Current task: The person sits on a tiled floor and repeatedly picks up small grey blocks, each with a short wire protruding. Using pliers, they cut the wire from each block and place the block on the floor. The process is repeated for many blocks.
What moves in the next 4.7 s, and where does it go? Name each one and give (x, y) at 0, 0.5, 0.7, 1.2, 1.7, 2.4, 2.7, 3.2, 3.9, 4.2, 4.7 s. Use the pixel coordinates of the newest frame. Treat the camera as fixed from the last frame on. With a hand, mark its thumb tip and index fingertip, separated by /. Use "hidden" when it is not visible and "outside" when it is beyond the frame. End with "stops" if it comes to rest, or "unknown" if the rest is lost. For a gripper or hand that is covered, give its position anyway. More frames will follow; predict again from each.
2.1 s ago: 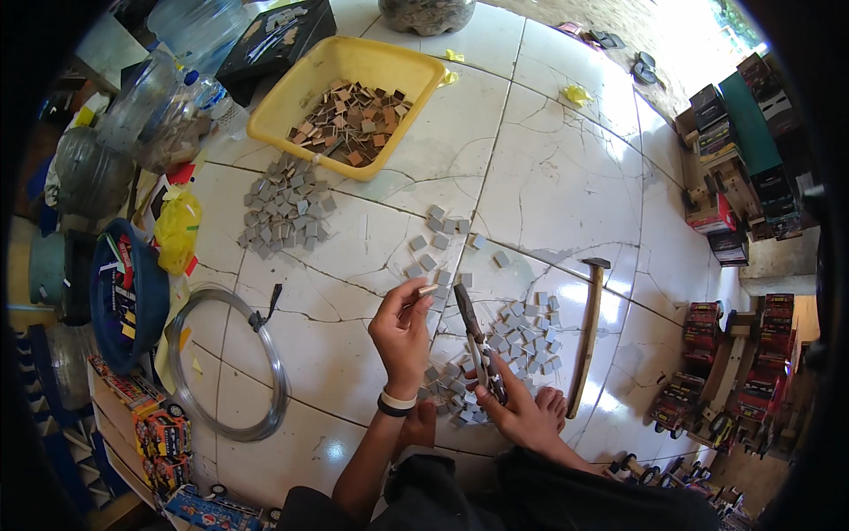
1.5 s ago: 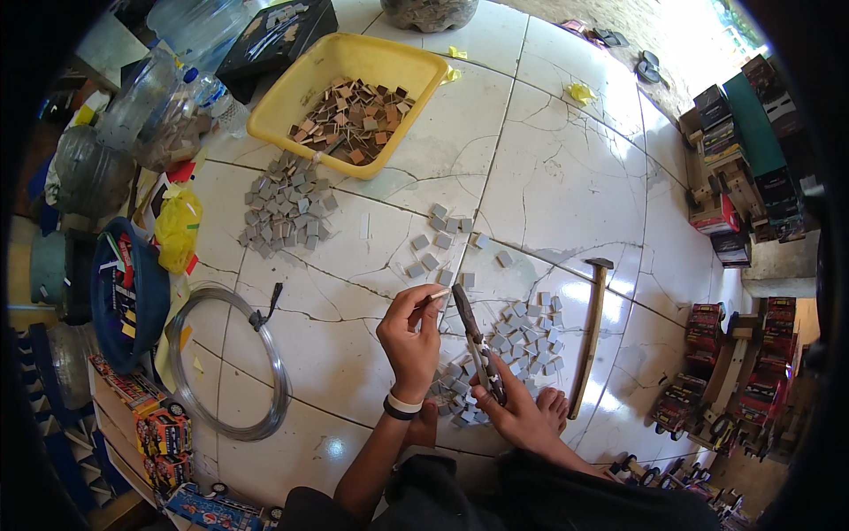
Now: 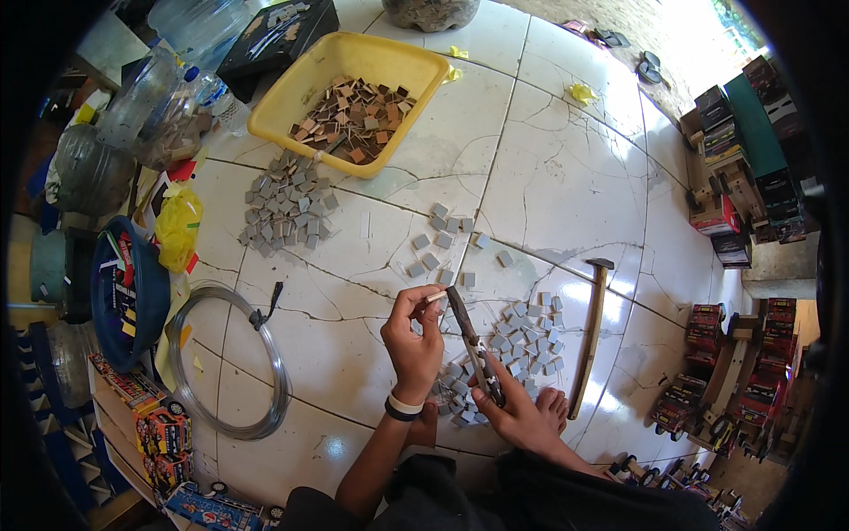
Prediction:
metal pliers: (471, 340) (468, 340) (463, 341) (469, 339) (469, 342) (466, 340) (468, 340) (473, 334) (476, 341) (461, 350) (458, 351)
small grey block with wire: (435, 296) (431, 297) (426, 296) (431, 288) (430, 291) (427, 294) (424, 292) (411, 287) (418, 294) (414, 300) (409, 296)
left hand: (435, 301)/(435, 291) (427, 301)/(428, 292) (421, 300)/(421, 290) (428, 294)/(427, 287) (429, 295)/(426, 287) (425, 296)/(422, 288) (423, 294)/(419, 285) (411, 289)/(414, 282) (401, 290)/(423, 283) (425, 319)/(447, 293) (422, 315)/(441, 289)
right hand: (469, 394)/(479, 351) (495, 382)/(481, 330) (489, 385)/(474, 328) (479, 387)/(480, 330) (478, 393)/(480, 339) (487, 387)/(476, 332) (486, 383)/(479, 330) (486, 385)/(485, 331) (480, 389)/(483, 337) (477, 404)/(473, 358) (471, 407)/(466, 354)

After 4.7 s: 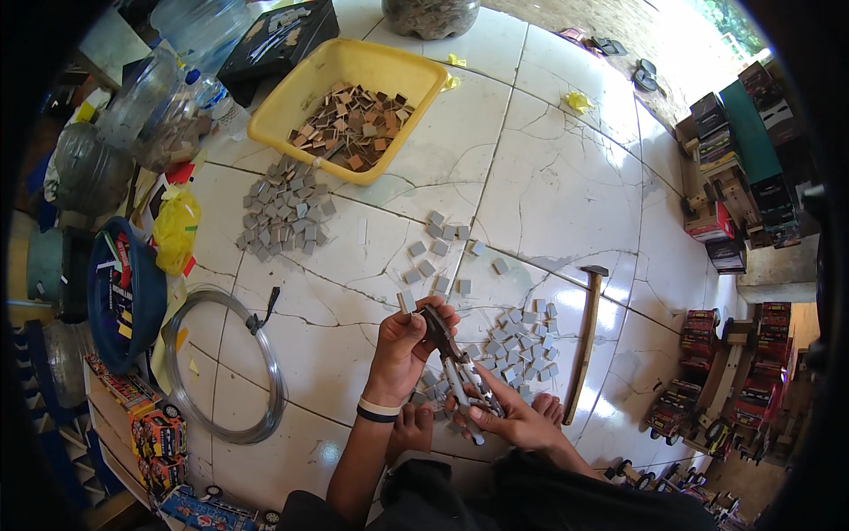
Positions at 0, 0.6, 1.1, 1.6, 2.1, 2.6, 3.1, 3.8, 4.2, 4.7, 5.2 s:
metal pliers: (454, 357) (450, 370) (443, 372) (454, 354) (455, 355) (457, 357) (530, 318) (499, 326) (476, 341) stops
small grey block with wire: (406, 303) (398, 321) (395, 316) (409, 320) (413, 321) (422, 318) (427, 301) (446, 263) stops
small grey block with wire: hidden hidden hidden hidden hidden hidden hidden (420, 295) (434, 296) stops
left hand: (418, 321)/(437, 296) (405, 339)/(417, 326) (389, 332)/(400, 320) (415, 330)/(416, 314) (421, 331)/(422, 314) (429, 329)/(432, 318) (442, 306)/(433, 280) (420, 299)/(419, 286) (433, 300)/(431, 290) stops
right hand: (467, 413)/(462, 360) (468, 412)/(456, 360) (465, 420)/(454, 368) (468, 408)/(470, 362) (469, 408)/(466, 367) (438, 420)/(440, 421) (510, 361)/(514, 342) (488, 381)/(491, 352) (473, 390)/(480, 349) stops

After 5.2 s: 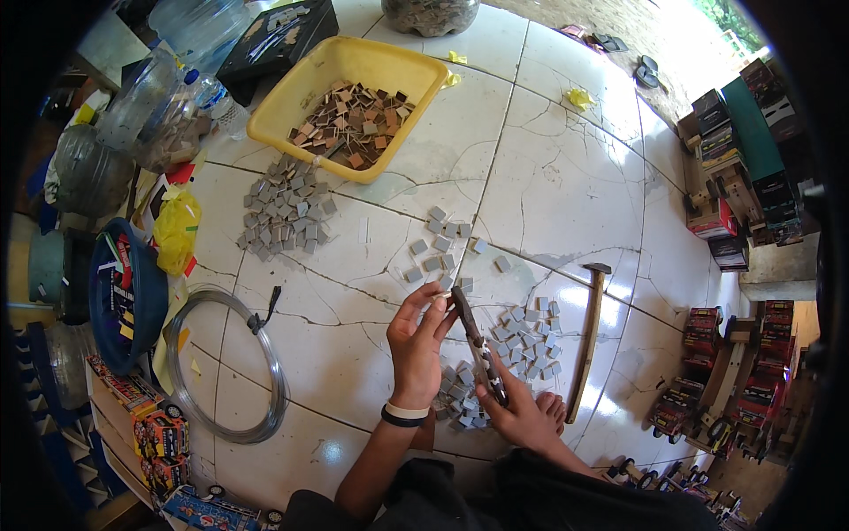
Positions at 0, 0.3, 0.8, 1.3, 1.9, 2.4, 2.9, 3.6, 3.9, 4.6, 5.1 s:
metal pliers: (475, 341) (469, 342) (485, 329) (475, 341) (464, 351) (460, 357) (467, 345) (469, 344) (468, 344) (473, 349) (535, 316)
small grey block with wire: (439, 296) (433, 299) (410, 286) (420, 294) (411, 305) (415, 307) (409, 293) (429, 305) (430, 305) (437, 309) (436, 291)
left hand: (438, 303)/(435, 288) (433, 299)/(432, 287) (412, 291)/(412, 282) (420, 297)/(422, 289) (421, 310)/(449, 292) (422, 319)/(437, 308) (411, 303)/(415, 300) (429, 314)/(433, 309) (432, 316)/(433, 306) (440, 320)/(438, 315) (449, 287)/(441, 257)
right hand: (475, 392)/(482, 348) (478, 393)/(478, 335) (488, 375)/(494, 324) (482, 390)/(484, 338) (478, 407)/(470, 358) (482, 398)/(469, 344) (476, 400)/(474, 351) (477, 397)/(475, 352) (477, 398)/(477, 355) (451, 410)/(452, 408) (518, 357)/(517, 345)

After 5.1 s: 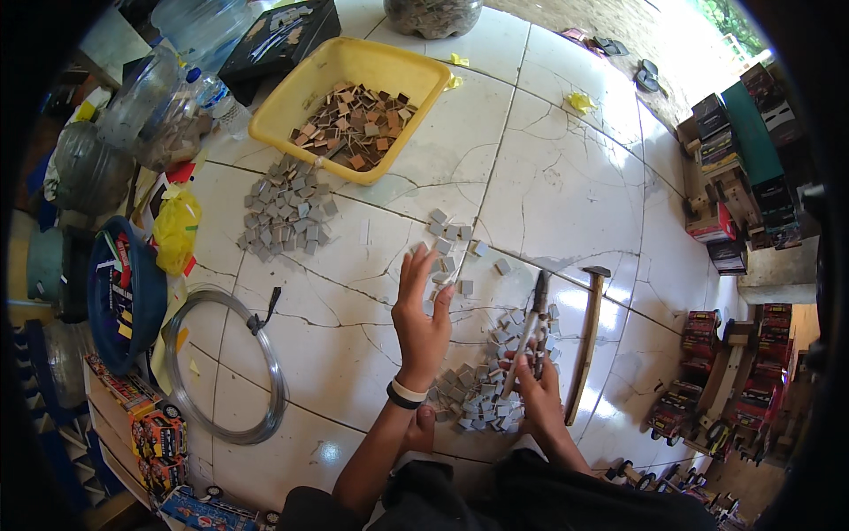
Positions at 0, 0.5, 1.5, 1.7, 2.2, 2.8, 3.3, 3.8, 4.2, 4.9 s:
metal pliers: (535, 319) (535, 318) (477, 346) (477, 342) (477, 342) (476, 343) (477, 343) (474, 345) (471, 346) (481, 341)
small grey block with wire: (437, 293) (437, 274) stops
small grey block with wire: hidden hidden (439, 305) (438, 301) (439, 301) (438, 300) (438, 300) (437, 302) (432, 308) (425, 293)
left hand: (450, 289)/(442, 260) (484, 343)/(488, 319) (440, 309)/(433, 295) (441, 307)/(433, 295) (441, 306)/(433, 294) (437, 306)/(432, 295) (437, 305)/(431, 293) (441, 306)/(438, 293) (437, 306)/(436, 292) (418, 291)/(427, 286)
right hand: (518, 359)/(516, 348) (519, 361)/(521, 340) (477, 395)/(483, 357) (478, 394)/(485, 353) (478, 392)/(484, 349) (478, 392)/(486, 346) (478, 393)/(488, 340) (475, 400)/(482, 346) (499, 398)/(482, 337) (489, 391)/(492, 336)

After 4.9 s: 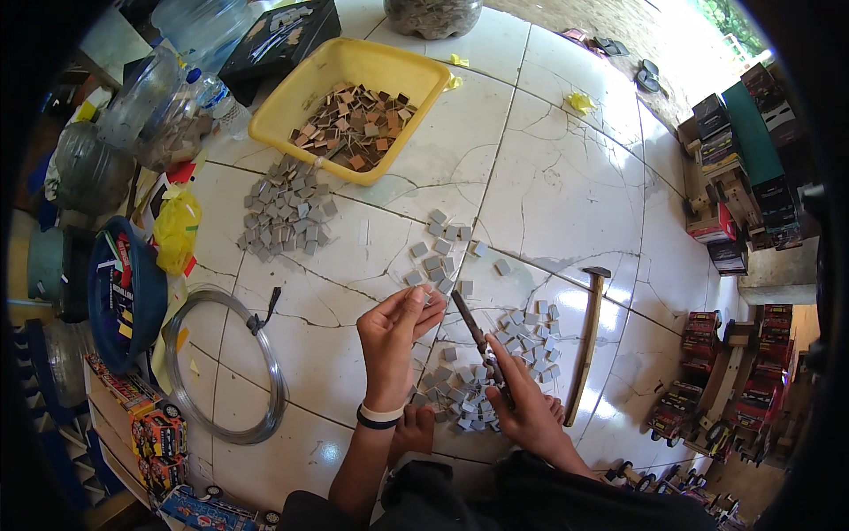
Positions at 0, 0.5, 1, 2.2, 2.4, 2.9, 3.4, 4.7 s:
metal pliers: (480, 341) (471, 348) (473, 346) (476, 347) (477, 347) (478, 347) (476, 356) (453, 367)
small grey block with wire: (424, 293) (430, 298) (430, 299) (429, 302) (429, 302) (430, 302) (429, 304) (409, 314)
left hand: (417, 291)/(426, 287) (432, 301)/(435, 289) (432, 301)/(434, 290) (424, 299)/(430, 297) (424, 300)/(430, 297) (424, 298)/(430, 296) (411, 300)/(444, 292) (405, 322)/(414, 304)
right hand: (489, 392)/(491, 337) (481, 397)/(481, 341) (501, 394)/(482, 340) (483, 395)/(487, 340) (485, 397)/(487, 342) (484, 397)/(486, 342) (482, 410)/(480, 357) (474, 417)/(465, 364)

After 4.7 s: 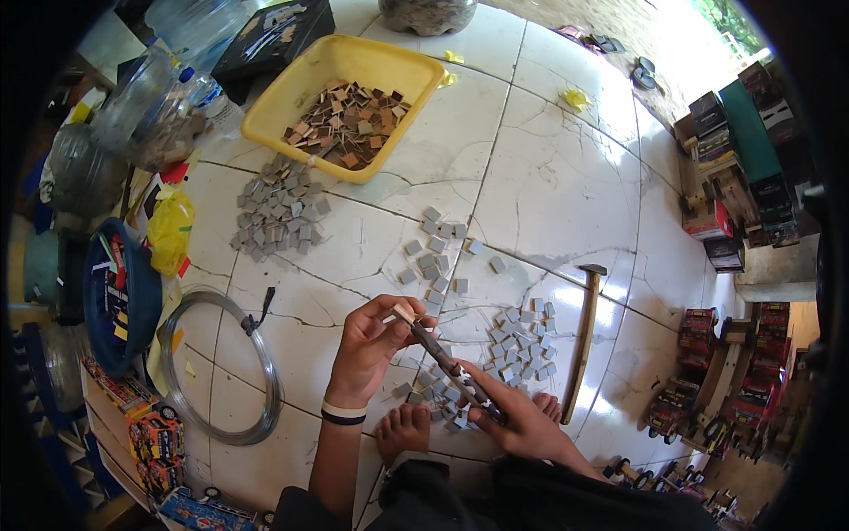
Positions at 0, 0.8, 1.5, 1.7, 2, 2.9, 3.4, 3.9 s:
metal pliers: (448, 366) (458, 352) (460, 353) (506, 325) (535, 319) (461, 351) stops
small grey block with wire: (403, 313) (418, 324) (417, 322) (424, 291) (424, 284) stops
left hand: (400, 321)/(408, 303) (418, 331)/(412, 320) (422, 327)/(418, 323) (433, 299)/(429, 282) (436, 334)/(450, 319) (421, 315)/(417, 304) stops
right hand: (470, 416)/(461, 363) (469, 412)/(467, 360) (450, 400)/(459, 393) (489, 368)/(490, 355) (517, 358)/(522, 341) (465, 400)/(470, 364) stops

